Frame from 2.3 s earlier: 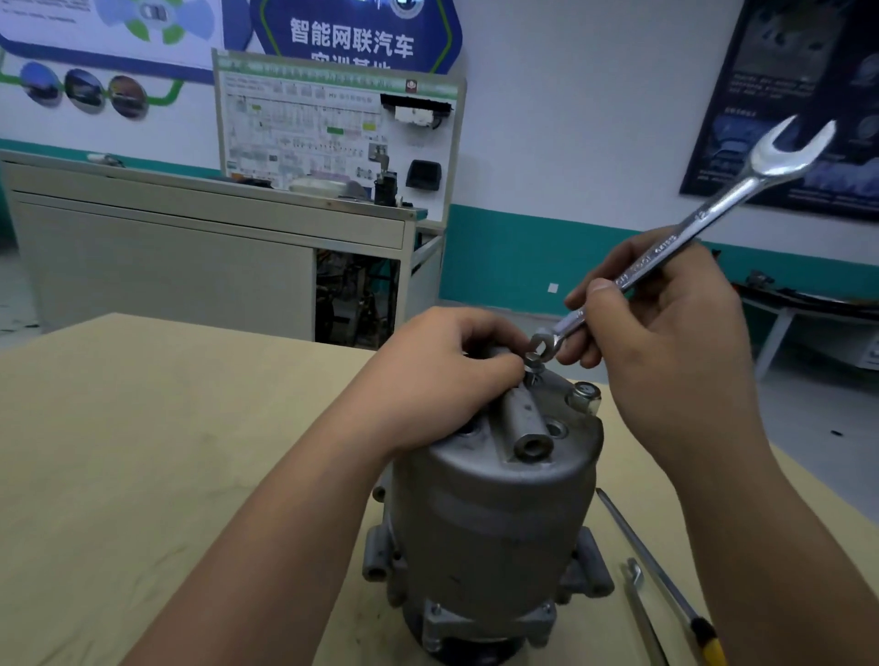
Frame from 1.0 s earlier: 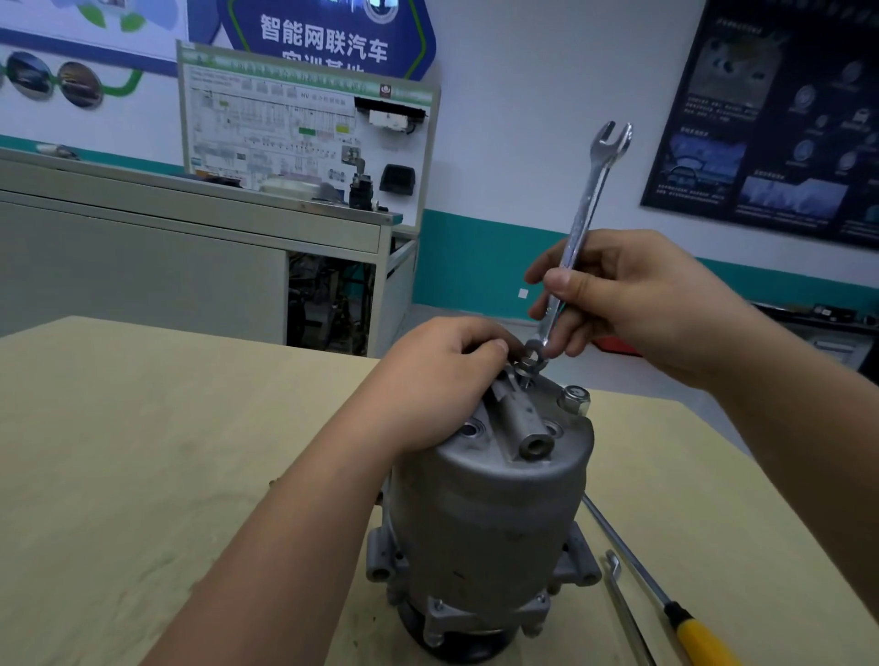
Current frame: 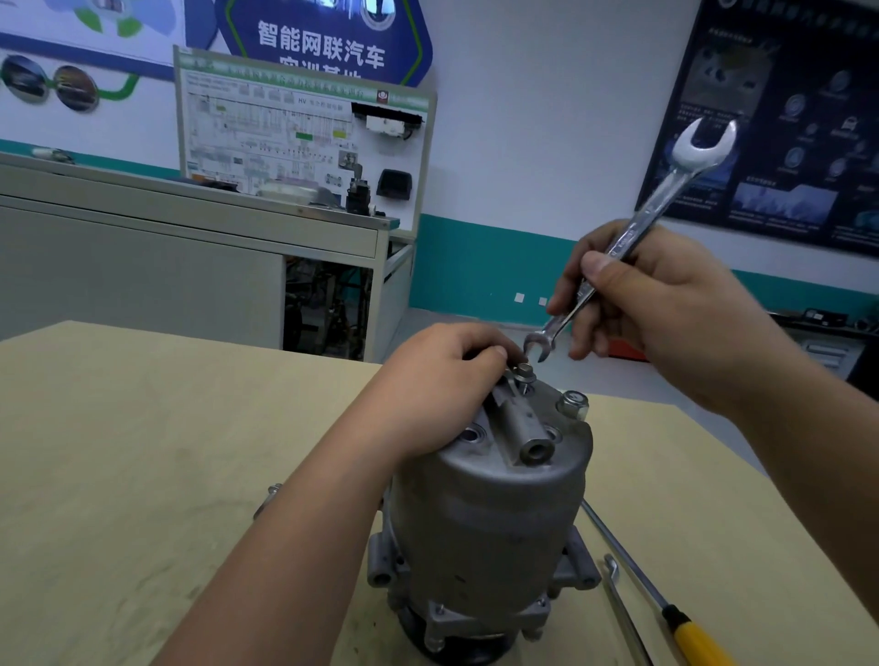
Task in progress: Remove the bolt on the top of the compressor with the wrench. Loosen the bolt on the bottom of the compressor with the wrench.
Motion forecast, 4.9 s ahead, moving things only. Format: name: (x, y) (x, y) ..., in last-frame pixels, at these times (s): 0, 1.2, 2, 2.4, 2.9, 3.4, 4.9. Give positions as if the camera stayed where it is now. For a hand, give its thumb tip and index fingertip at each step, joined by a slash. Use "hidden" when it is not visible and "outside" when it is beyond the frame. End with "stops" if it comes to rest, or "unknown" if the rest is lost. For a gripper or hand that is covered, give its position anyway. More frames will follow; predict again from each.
silver open-end wrench: (625, 243) (603, 257) (591, 262) (568, 253) (557, 240) (748, 310) (608, 627)
silver hex flange bolt: (523, 376) (523, 375) (524, 376) (526, 377) (522, 376) (540, 381) (246, 510)
left hand: (503, 340)/(536, 354) (505, 343)/(535, 344) (504, 343)/(535, 338) (507, 342)/(540, 344) (504, 343)/(533, 348) (536, 367)/(540, 370) (255, 475)/(237, 505)
right hand: (579, 255)/(563, 277) (563, 272)/(553, 285) (563, 268)/(568, 264) (529, 271)/(520, 277) (515, 254)/(508, 295) (697, 287)/(663, 311) (561, 578)/(551, 574)

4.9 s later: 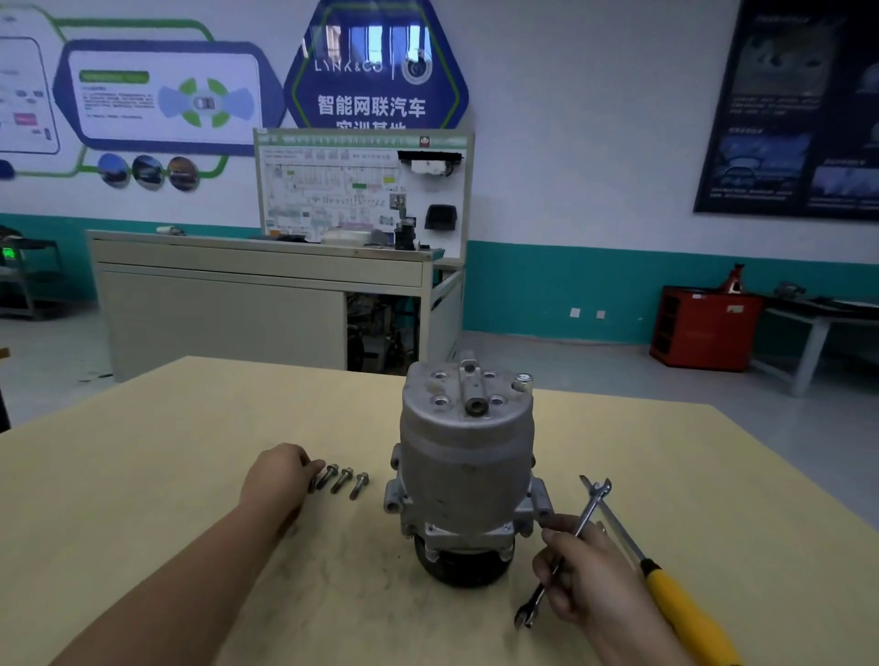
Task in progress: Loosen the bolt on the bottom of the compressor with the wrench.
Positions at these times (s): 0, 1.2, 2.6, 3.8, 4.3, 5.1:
gray metal compressor with black pulley: (467, 467) (466, 469) (485, 489) (478, 488) (486, 513) (480, 493)
silver open-end wrench: (564, 552) (586, 613) stops
left hand: (318, 457)/(306, 479) (437, 525)/(416, 434) (439, 501)/(430, 443) (438, 472)/(436, 487) (422, 456)/(423, 511) (408, 473)/(426, 485)
right hand: (544, 528)/(536, 525) (498, 519)/(532, 419) (540, 471)/(525, 438) (554, 452)/(529, 479) (544, 450)/(546, 510) (540, 439)/(521, 470)

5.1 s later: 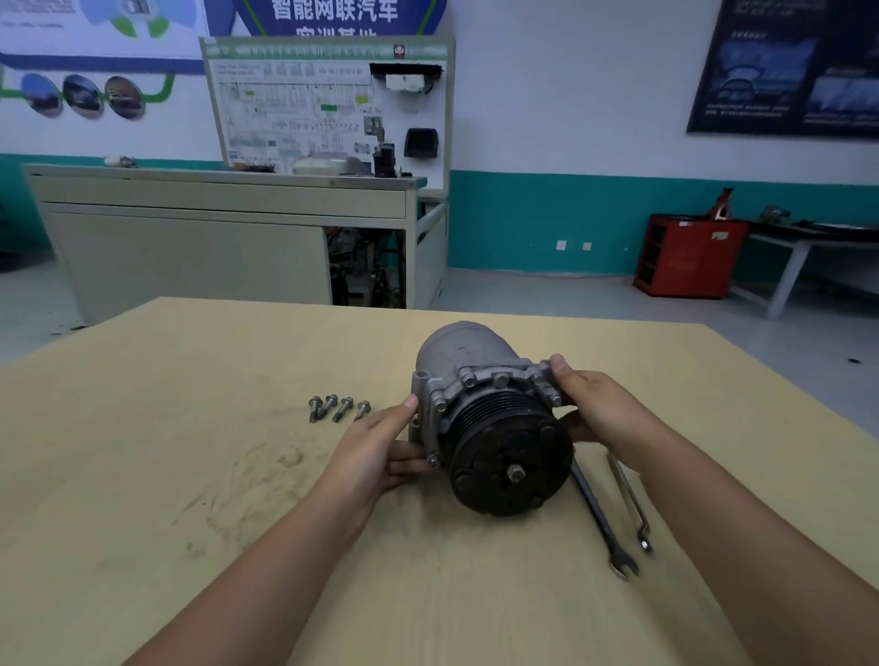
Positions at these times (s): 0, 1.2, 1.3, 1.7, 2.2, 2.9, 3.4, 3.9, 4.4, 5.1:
silver offset ring wrench: (629, 499) (603, 381) (588, 375) (532, 367) (476, 305) (445, 313) (514, 332) (516, 336) (379, 354) (439, 333)
left hand: (413, 395)/(432, 407) (418, 413)/(428, 410) (418, 417)/(427, 410) (421, 415)/(427, 410) (423, 418)/(431, 409) (419, 403)/(429, 409) (436, 415)/(431, 412) (450, 411)/(427, 366) (452, 416)/(428, 361) (451, 413)/(423, 360)
right hand: (548, 355)/(527, 388) (594, 376)/(582, 381) (579, 372)/(565, 373) (544, 374)/(530, 365) (519, 326)/(493, 294) (485, 251)/(471, 272) (587, 261)/(571, 309) (592, 269)/(573, 318) (333, 260)/(380, 305) (512, 241)/(513, 282)

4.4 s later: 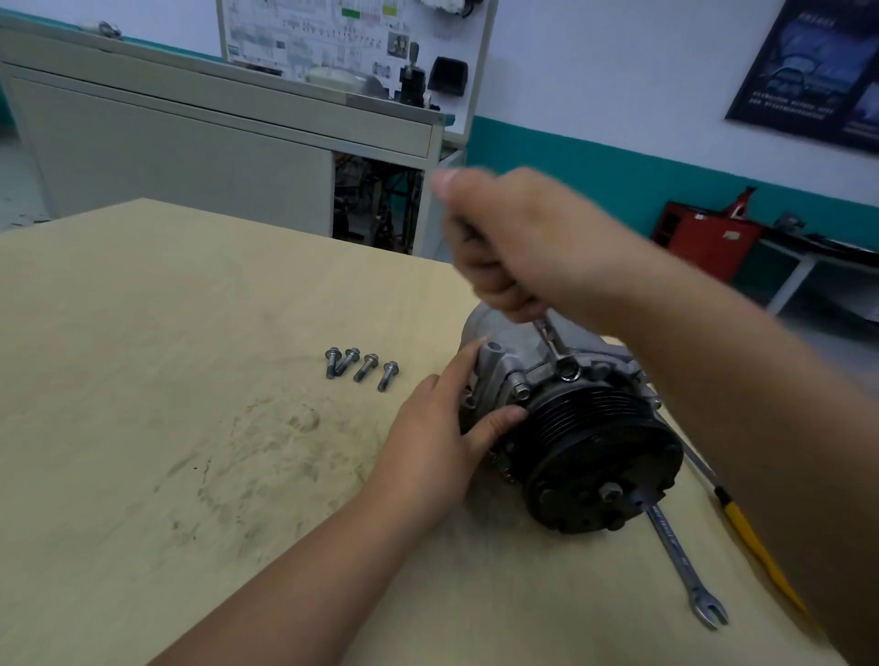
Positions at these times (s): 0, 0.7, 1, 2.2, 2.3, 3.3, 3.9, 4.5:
silver offset ring wrench: (545, 330) (621, 305) (645, 338) hidden hidden hidden (751, 377) (727, 378)
left hand: (522, 404)/(493, 330) (521, 400)/(486, 327) (519, 403)/(487, 326) (469, 425)/(484, 412) unknown
right hand: (427, 168)/(499, 247) (718, 182)/(720, 245) (768, 259)/(757, 315) (385, 305)/(441, 361) (341, 346)/(409, 396) unknown

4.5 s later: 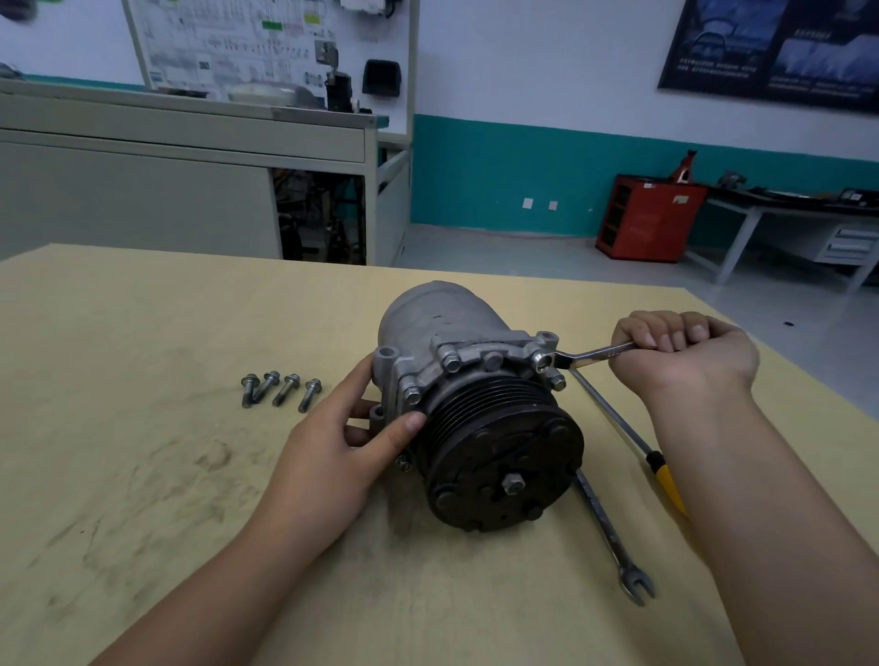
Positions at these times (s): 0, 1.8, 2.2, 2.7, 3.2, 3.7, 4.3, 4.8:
silver offset ring wrench: (629, 347) (597, 318) (665, 389) (629, 392) (634, 364) (539, 430) (344, 564) (364, 490)
left hand: (426, 428)/(410, 342) (417, 427)/(406, 353) (411, 425)/(403, 347) (414, 425)/(402, 354) (417, 430)/(404, 349) (384, 400)/(398, 350) (358, 568)/(351, 627) (374, 470)/(359, 473)
right hand: (682, 321)/(699, 337) (562, 175)/(593, 260) (737, 368)/(748, 394) (683, 375)/(698, 395) (711, 310)/(723, 342) (484, 274)/(521, 343) unknown

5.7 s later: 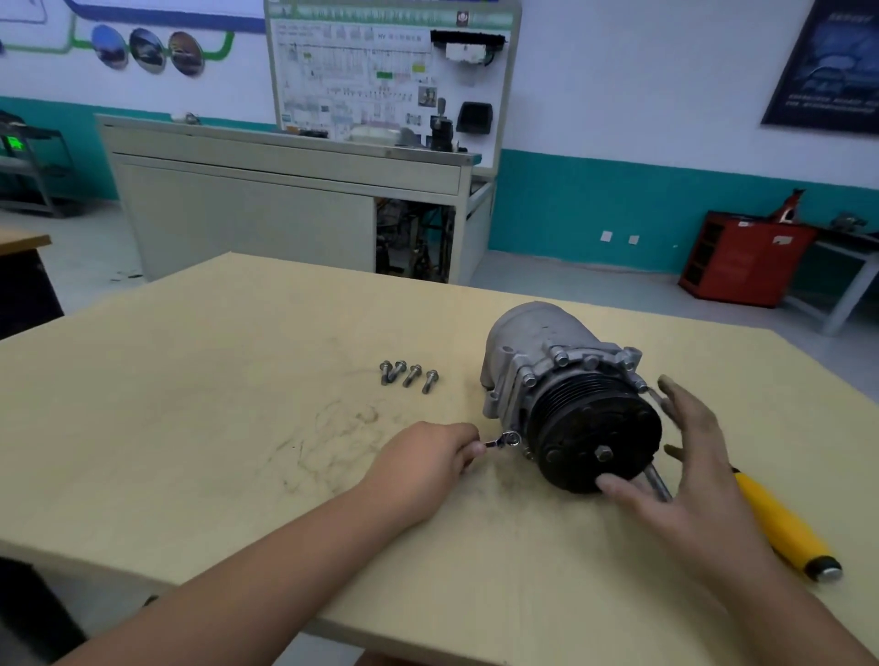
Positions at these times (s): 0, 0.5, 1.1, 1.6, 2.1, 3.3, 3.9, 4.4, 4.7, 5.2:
gray metal compressor with black pulley: (566, 395) (555, 391) (539, 339) (526, 304) (547, 297) (553, 294) (546, 295) (554, 296) (562, 297) (587, 324)
silver offset ring wrench: (481, 446) (464, 431) (469, 412) (484, 348) (499, 335) (480, 340) (503, 365) (578, 364) (534, 197) (621, 211)
left hand: (482, 438)/(465, 460) (464, 421)/(444, 444) (467, 405)/(454, 429) (483, 342)/(476, 369) (496, 329)/(495, 353) (522, 309)/(507, 341) (517, 320)/(519, 347) (565, 310)/(586, 335) (587, 196)/(544, 202) (637, 259)/(618, 231)
right hand: (592, 478)/(648, 378) (565, 472)/(565, 391) (552, 384)/(548, 282) (541, 339)/(532, 238) (560, 303)/(566, 219) (557, 300)/(566, 217) (550, 301)/(562, 217) (562, 289)/(586, 215) (567, 286)/(590, 215) (609, 206)/(597, 229)

